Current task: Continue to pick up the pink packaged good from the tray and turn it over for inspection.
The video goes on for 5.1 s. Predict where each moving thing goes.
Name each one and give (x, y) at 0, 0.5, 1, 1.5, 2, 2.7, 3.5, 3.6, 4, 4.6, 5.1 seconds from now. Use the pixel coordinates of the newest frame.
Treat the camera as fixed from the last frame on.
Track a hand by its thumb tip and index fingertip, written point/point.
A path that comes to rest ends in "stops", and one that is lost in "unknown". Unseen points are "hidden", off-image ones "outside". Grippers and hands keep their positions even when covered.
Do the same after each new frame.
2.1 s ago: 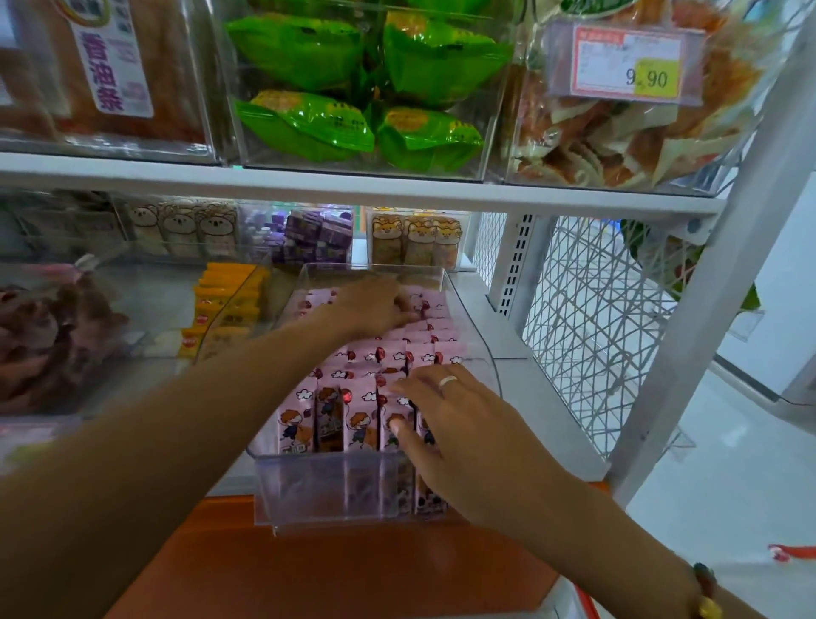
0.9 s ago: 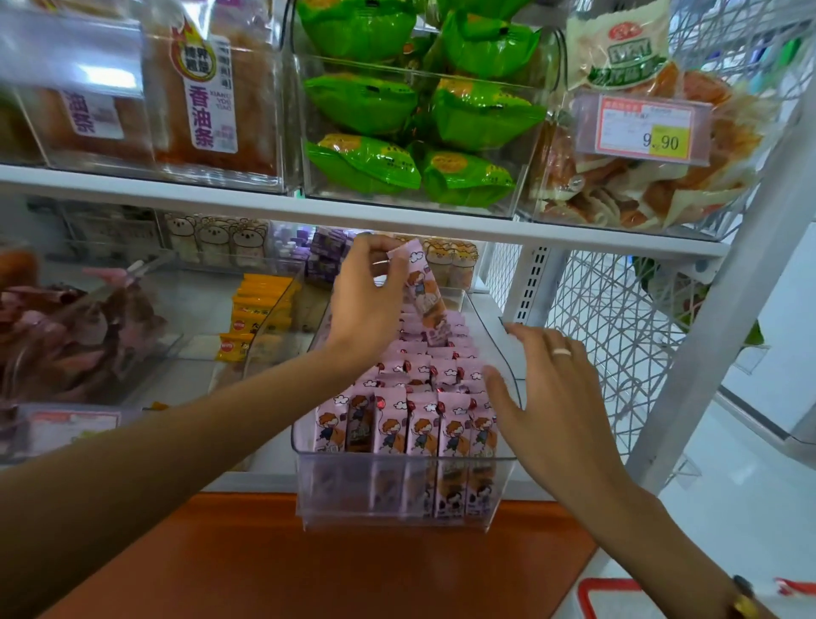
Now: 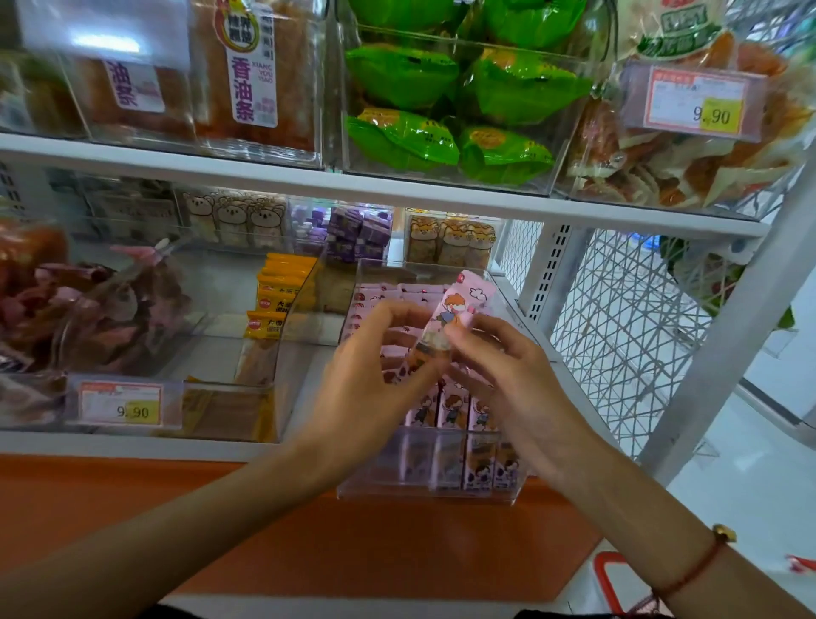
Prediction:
pink cartoon snack packet: (450, 319) (455, 331) (456, 357) (447, 334) (439, 337) (446, 331) (438, 285) (448, 281) (466, 303) (467, 311) hidden
left hand: (453, 355)/(441, 314) (458, 352)/(452, 305) (455, 338)/(470, 343) (444, 360)/(453, 312) (433, 316)/(420, 284) (428, 321)/(414, 313) (433, 288)/(420, 251) (441, 280)/(430, 242) (470, 304)/(475, 265) (469, 312)/(462, 290) (479, 311)/(471, 309)
right hand: (447, 330)/(442, 318) (442, 337)/(465, 311) (461, 325)/(464, 312) (446, 359)/(455, 310) (449, 344)/(440, 318) (482, 341)/(462, 329) (456, 408)/(442, 365) (454, 408)/(441, 365) (453, 404)/(438, 361) (478, 395)/(460, 364) (543, 360)/(529, 329)

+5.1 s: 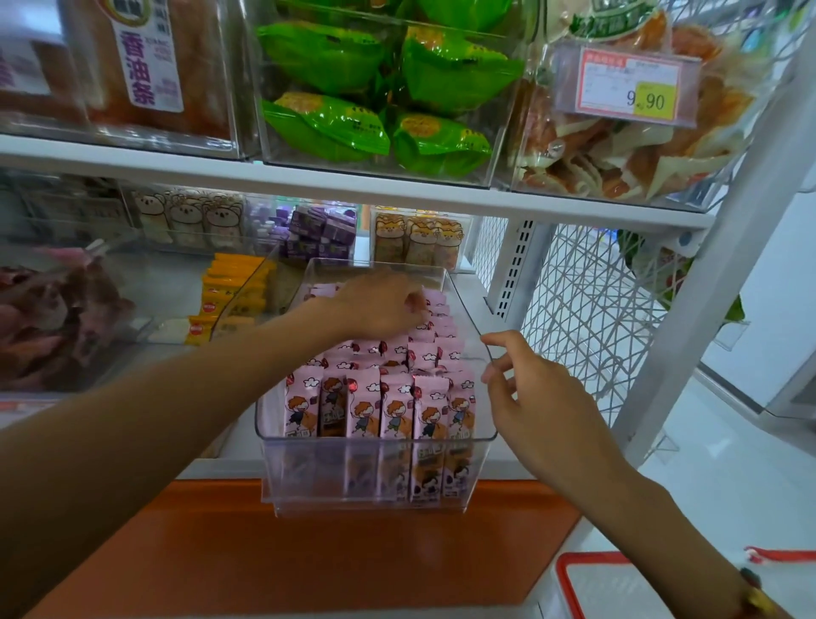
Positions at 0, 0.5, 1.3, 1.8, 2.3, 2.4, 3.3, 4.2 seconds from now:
pink cartoon snack packet: hidden (416, 296) (386, 331) (393, 336) (387, 320) (395, 347) (372, 332) (367, 312)
left hand: (430, 310)/(425, 308) (414, 259)/(413, 254) (378, 376)/(361, 308) (384, 361)/(388, 316) (366, 331)/(379, 289) (372, 339)/(399, 330) (380, 364)/(382, 303) (339, 290)/(339, 279)
right hand: (486, 361)/(473, 328) (468, 372)/(473, 329) (374, 343)/(374, 334) (393, 331)/(386, 309) (403, 316)/(403, 290) (411, 318)/(409, 314) (378, 357)/(380, 302) (390, 351)/(401, 305)

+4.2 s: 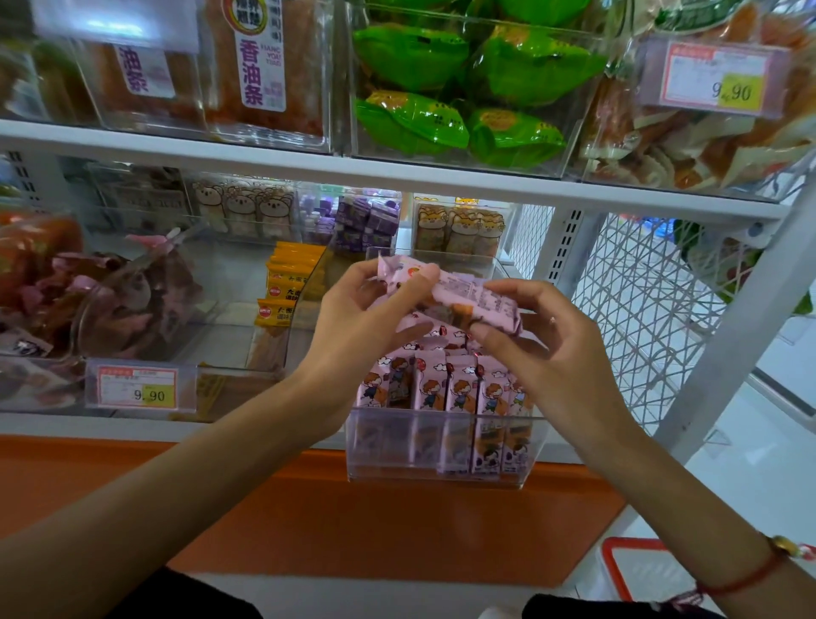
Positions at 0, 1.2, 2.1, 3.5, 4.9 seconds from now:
pink cartoon snack packet: (450, 295) (472, 303) hidden hidden hidden
pink cartoon snack packet: hidden hidden (488, 333) (488, 292) (513, 284)
left hand: (430, 274)/(419, 265) (486, 323)/(480, 292) (474, 352)/(485, 347) (481, 310)/(491, 284) (477, 282)/(484, 266)
right hand: (471, 331)/(482, 289) (543, 349)/(537, 312) (467, 330)/(470, 321) (498, 285)/(501, 264) (536, 267)/(517, 261)

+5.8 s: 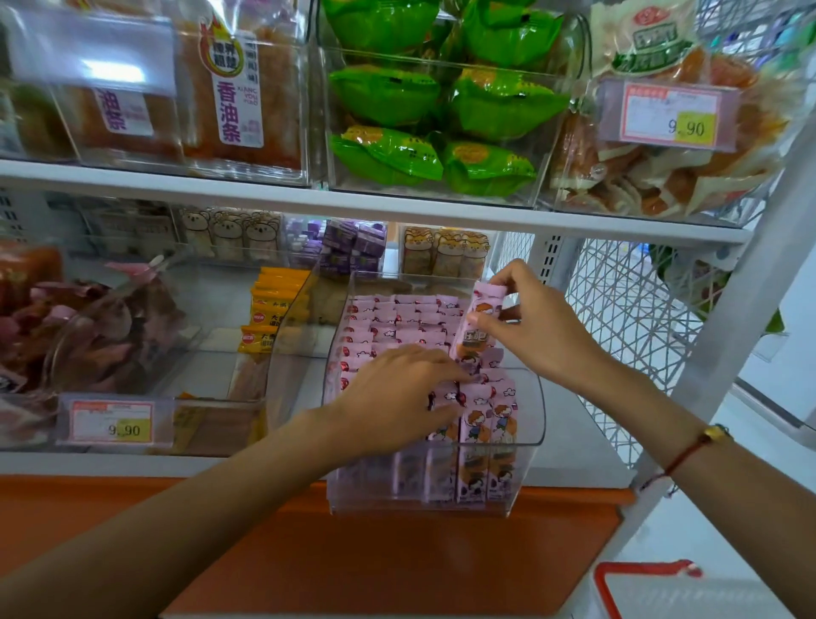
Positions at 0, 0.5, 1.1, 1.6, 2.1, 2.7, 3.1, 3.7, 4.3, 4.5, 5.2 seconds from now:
pink cartoon snack packet: (477, 328) (466, 362) hidden hidden hidden hidden hidden hidden hidden hidden hidden
pink cartoon snack packet: hidden hidden (467, 372) (469, 325) (469, 322) (476, 342) (479, 338) (458, 326) (496, 318) (535, 302) (470, 379)
left hand: (467, 398)/(479, 362) (447, 374)/(461, 359) (461, 395)/(477, 374) (488, 343)/(447, 299) (453, 329)/(452, 304) (482, 336)/(476, 366) (476, 336)/(476, 357) (438, 339)/(443, 298) (474, 345)/(460, 306) (473, 375)/(471, 350) (468, 402)/(465, 380)
right hand: (466, 314)/(486, 294) (463, 346)/(448, 342) (456, 351)/(454, 348) (527, 279)/(516, 288) (490, 307)/(481, 278) (480, 293)/(477, 297) (485, 290)/(484, 289) (453, 351)/(480, 304) (517, 311)/(529, 285) (548, 289)/(575, 272) (461, 380)/(456, 368)

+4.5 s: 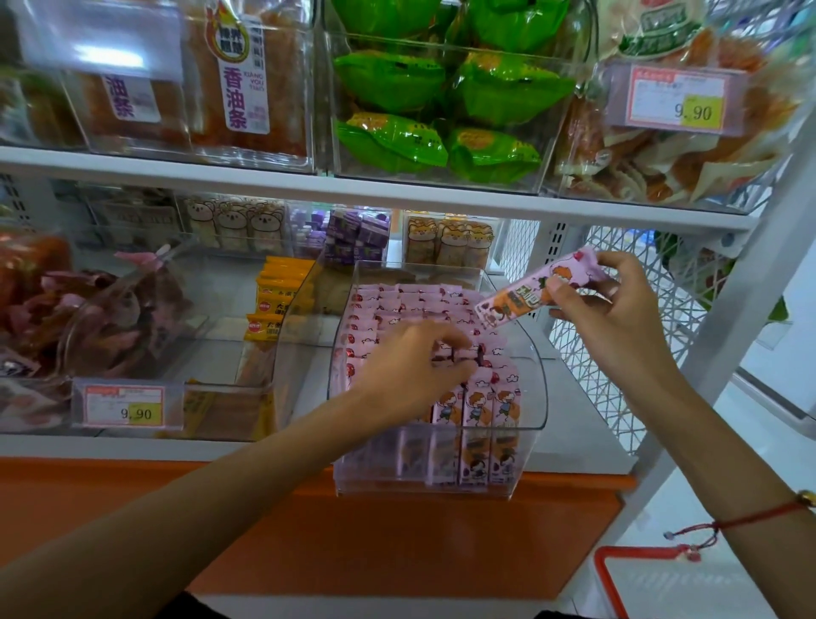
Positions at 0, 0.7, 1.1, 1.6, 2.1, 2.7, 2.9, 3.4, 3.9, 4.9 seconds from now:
pink cartoon snack packet: (538, 288) (474, 366) hidden hidden hidden hidden hidden hidden hidden hidden
pink cartoon snack packet: (477, 428) (477, 428) (471, 424) (501, 313) (473, 311) (483, 339) (481, 343) (451, 306) (501, 330) (474, 414)
left hand: (477, 361)/(474, 337) (472, 388)/(468, 366) (459, 388)/(457, 344) (455, 344)/(461, 326) (477, 331)/(456, 284) (491, 322)/(490, 356) (488, 328)/(491, 347) (466, 326)/(452, 290) (452, 403)/(456, 354) (456, 287)/(474, 279)
right hand: (551, 275)/(579, 258) (465, 367)/(460, 355) (453, 374)/(451, 353) (518, 252)/(523, 260) (504, 264)/(487, 275) (479, 287)/(479, 308) (477, 285)/(478, 298) (480, 312)/(478, 267) (519, 308)/(525, 290) (517, 356)/(508, 318)

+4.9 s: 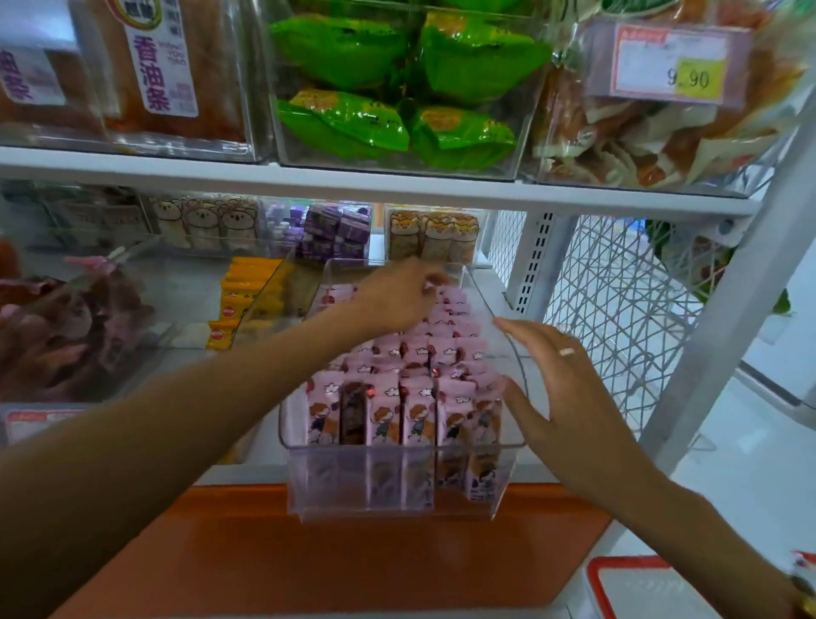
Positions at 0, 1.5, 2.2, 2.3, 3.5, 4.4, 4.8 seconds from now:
pink cartoon snack packet: hidden (415, 311) (433, 314) (434, 312) (451, 316) (452, 277) (444, 296)
left hand: (433, 286)/(453, 276) (354, 299)/(372, 303) (410, 287)/(389, 299) (411, 292)/(394, 296) (437, 322)/(423, 273) (457, 285)/(464, 253) (451, 287)/(443, 287)
right hand: (496, 364)/(485, 320) (433, 340)/(437, 292) (481, 301)/(455, 324) (480, 304)/(456, 320) (473, 339)/(485, 301) (495, 348)/(497, 323) (494, 348)/(495, 323)

